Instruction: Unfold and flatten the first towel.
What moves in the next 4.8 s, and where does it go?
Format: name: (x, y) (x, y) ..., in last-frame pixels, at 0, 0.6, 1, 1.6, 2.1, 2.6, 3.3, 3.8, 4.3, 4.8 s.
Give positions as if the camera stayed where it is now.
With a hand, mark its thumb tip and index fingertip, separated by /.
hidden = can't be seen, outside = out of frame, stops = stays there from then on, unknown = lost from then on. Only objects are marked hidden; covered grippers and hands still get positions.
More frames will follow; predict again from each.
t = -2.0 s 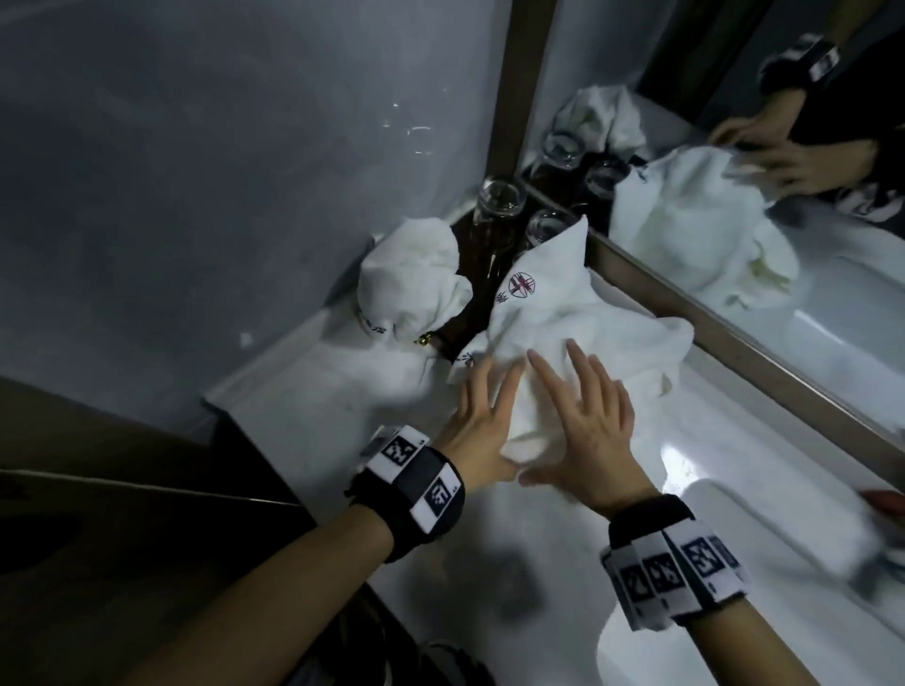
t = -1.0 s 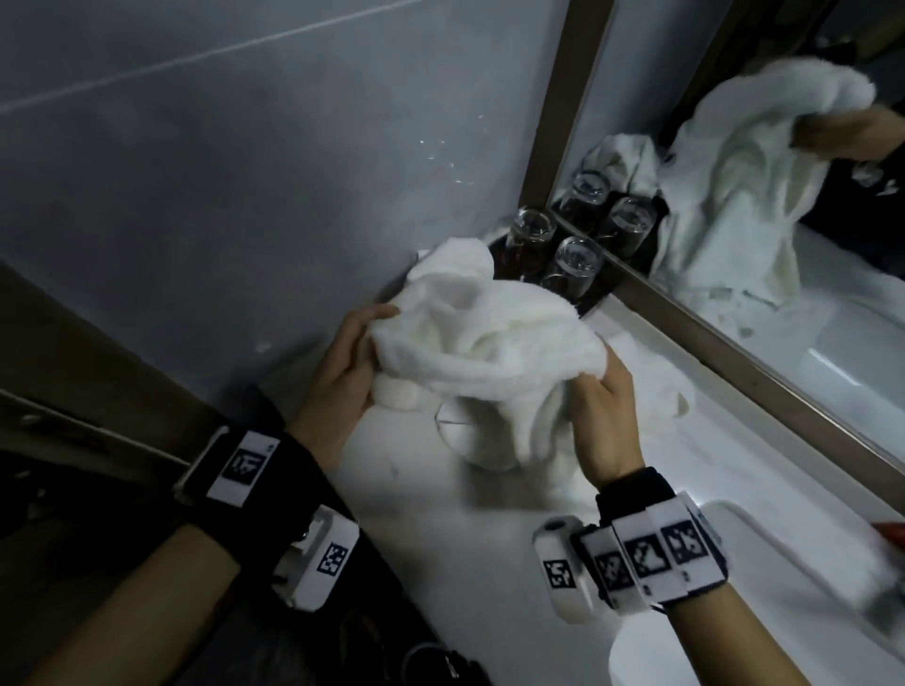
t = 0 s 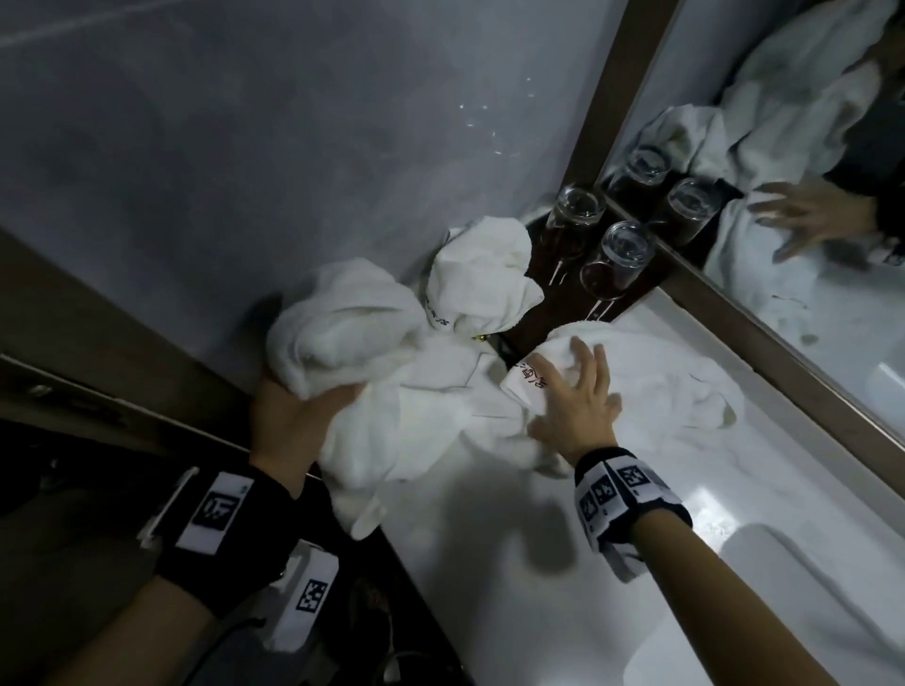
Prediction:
white towel with red lettering: (379, 385) (416, 367) (437, 411) (431, 476) (459, 482) (414, 522) (427, 498) (430, 464) (432, 468) (437, 572)
left hand: (369, 368)/(332, 341) (412, 344)/(389, 309) (361, 331)/(353, 312) (376, 336)/(403, 316) (392, 434)/(372, 417) (406, 439)/(394, 369) (331, 428)/(354, 373) (363, 426)/(367, 382) (464, 567)/(460, 529) (438, 585)/(463, 563)
right hand: (534, 422)/(529, 356) (529, 401)/(531, 370) (488, 422)/(494, 378) (470, 368)/(454, 348) (550, 332)/(530, 329) (441, 429)/(451, 329) (469, 430)/(462, 359) (498, 430)/(513, 420) (477, 539)/(500, 483) (484, 568)/(479, 501)

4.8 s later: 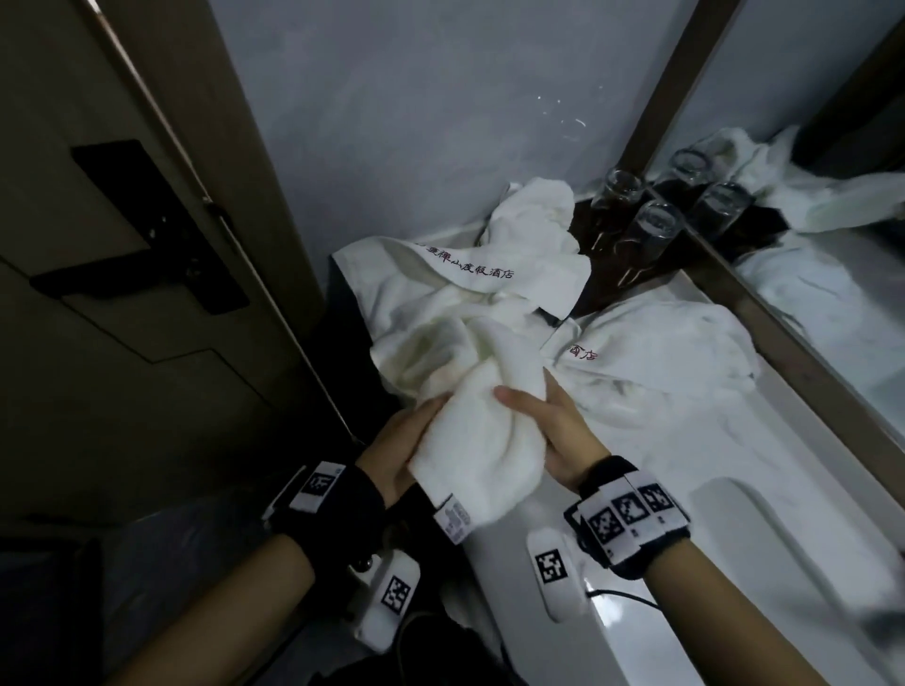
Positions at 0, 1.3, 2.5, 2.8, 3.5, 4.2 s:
white towel with red lettering: (460, 368) (472, 418) (462, 420) (460, 404) (479, 454) (477, 413)
left hand: (454, 397)/(473, 403) (456, 484)/(445, 477) (374, 503)/(370, 481) (393, 492)/(382, 471) (427, 483)/(434, 471) (450, 369)/(449, 369)
right hand: (492, 391)/(496, 361) (417, 597)/(451, 453) (572, 483)/(550, 488) (495, 525)/(508, 427) (574, 567)/(580, 565) (506, 361)/(497, 323)

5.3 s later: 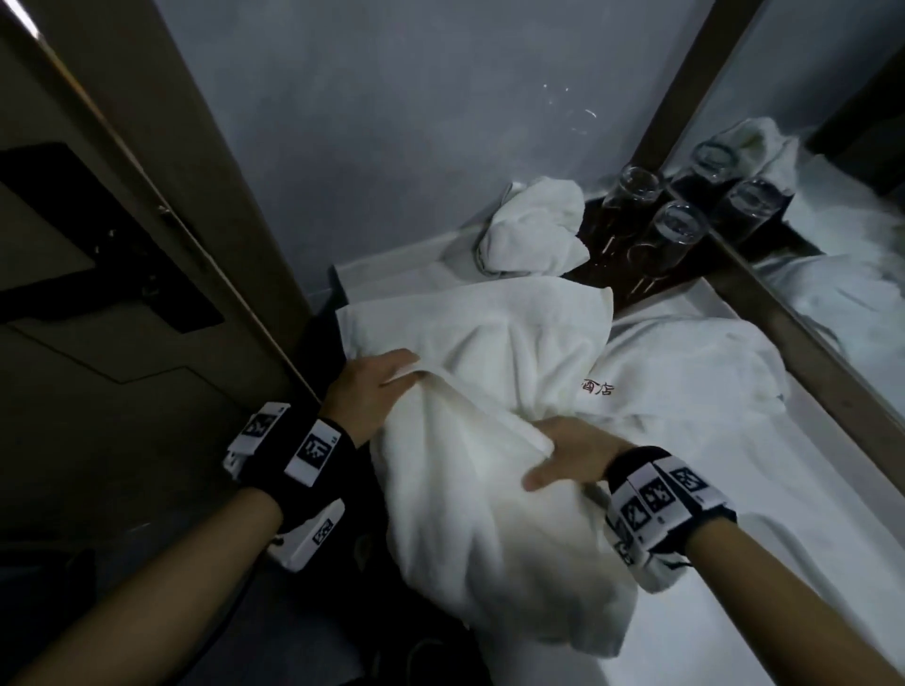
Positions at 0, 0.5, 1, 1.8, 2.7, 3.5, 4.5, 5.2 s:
white towel with red lettering: (488, 438) (477, 473) (482, 394) (500, 369) (482, 390) (490, 390) (442, 380) (454, 389)
left hand: (416, 372)/(413, 358) (334, 469)/(344, 445) (362, 258)/(357, 274) (566, 277)/(563, 237) (510, 280)/(523, 262) (465, 294)/(450, 300) (403, 289)/(407, 281) (397, 300)/(406, 300)
right hand: (521, 486)/(514, 463) (620, 420)/(600, 421) (613, 280)/(607, 307) (557, 270)/(567, 276) (534, 276)/(530, 259) (544, 263)/(551, 235) (373, 278)/(375, 227) (413, 249)/(415, 259)

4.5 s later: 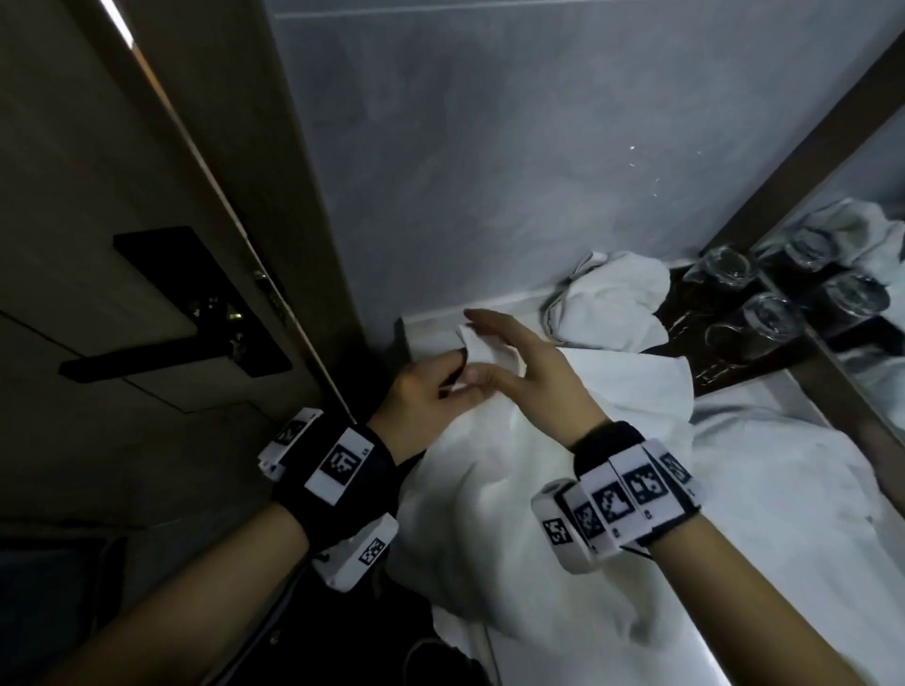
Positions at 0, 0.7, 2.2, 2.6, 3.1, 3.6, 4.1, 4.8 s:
white towel with red lettering: (523, 488) (533, 497) (528, 482) (533, 478) (546, 490) (551, 476) (551, 470) (556, 452)
left hand: (488, 382)/(491, 371) (478, 389)/(485, 386) (437, 360)/(447, 333) (389, 357)/(397, 334) (394, 365)/(442, 349) (420, 367)/(424, 358) (405, 352)/(435, 335) (437, 330)/(441, 324)
right hand: (461, 371)/(466, 315) (504, 345)/(507, 358) (548, 396)/(533, 369) (631, 400)/(621, 388) (663, 400)/(680, 379) (675, 368)/(672, 379) (722, 372)/(713, 376) (710, 350)/(723, 348)

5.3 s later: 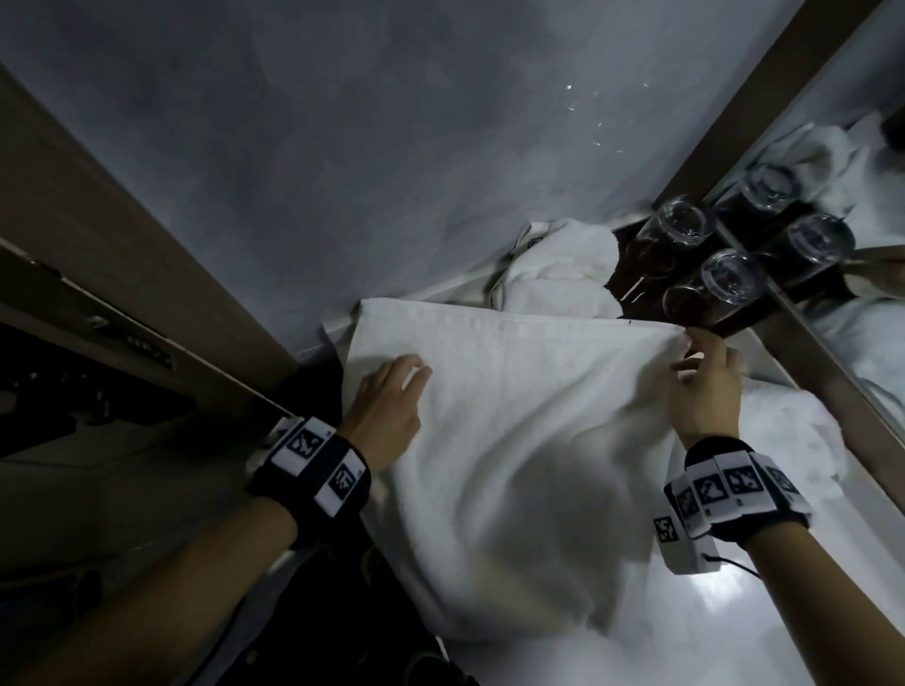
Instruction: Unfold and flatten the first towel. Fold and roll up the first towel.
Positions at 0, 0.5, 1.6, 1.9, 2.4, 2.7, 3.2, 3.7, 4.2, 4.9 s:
white towel with red lettering: (516, 460) (503, 466) (523, 497) (534, 500) (538, 532) (534, 519) (519, 522) (510, 568) (519, 562) (506, 510)
left hand: (413, 406)/(429, 364) (429, 479)/(452, 435) (503, 631)/(521, 556) (494, 651)/(519, 600) (504, 666)/(558, 602) (475, 647)/(521, 593) (380, 678)/(391, 655) outside (399, 625)/(385, 600) (432, 505)/(444, 482)
right hand: (668, 364)/(689, 332) (641, 426)/(644, 399) (647, 641)/(646, 647) (685, 657)/(710, 669) outside/(564, 598) (597, 650)/(565, 573) (594, 629)/(558, 571) (616, 665)/(611, 643) (621, 656)/(590, 621) (548, 421)/(539, 388)

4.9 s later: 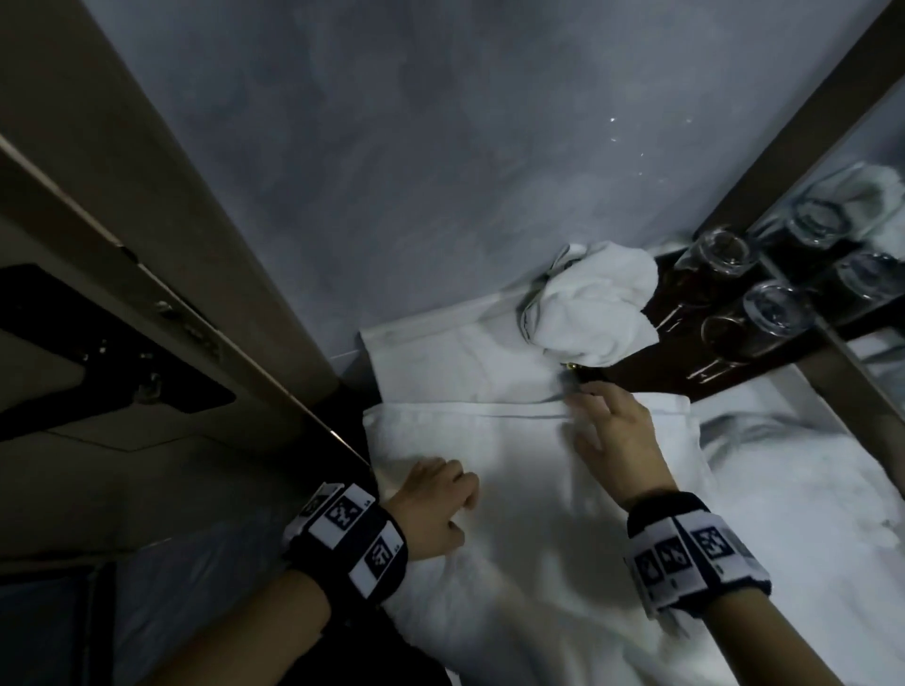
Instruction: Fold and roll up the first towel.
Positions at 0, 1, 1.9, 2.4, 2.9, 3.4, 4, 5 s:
white towel with red lettering: (530, 530) (588, 527) (584, 515) (567, 524) (568, 528) (554, 523) (549, 488) (547, 487)
left hand: (454, 518)/(467, 495) (564, 426)/(561, 416) (596, 400)/(580, 406) (522, 435)/(504, 413) (448, 461)/(457, 425) (440, 393)/(428, 387) (409, 352)/(421, 330) (496, 584)/(507, 558)
right hand: (577, 442)/(570, 407) (654, 420)/(662, 406) (672, 406)/(680, 416) (707, 405)/(698, 396) (723, 401)/(718, 395) (716, 410)/(710, 406) (712, 386)/(718, 385) (560, 628)/(551, 527)

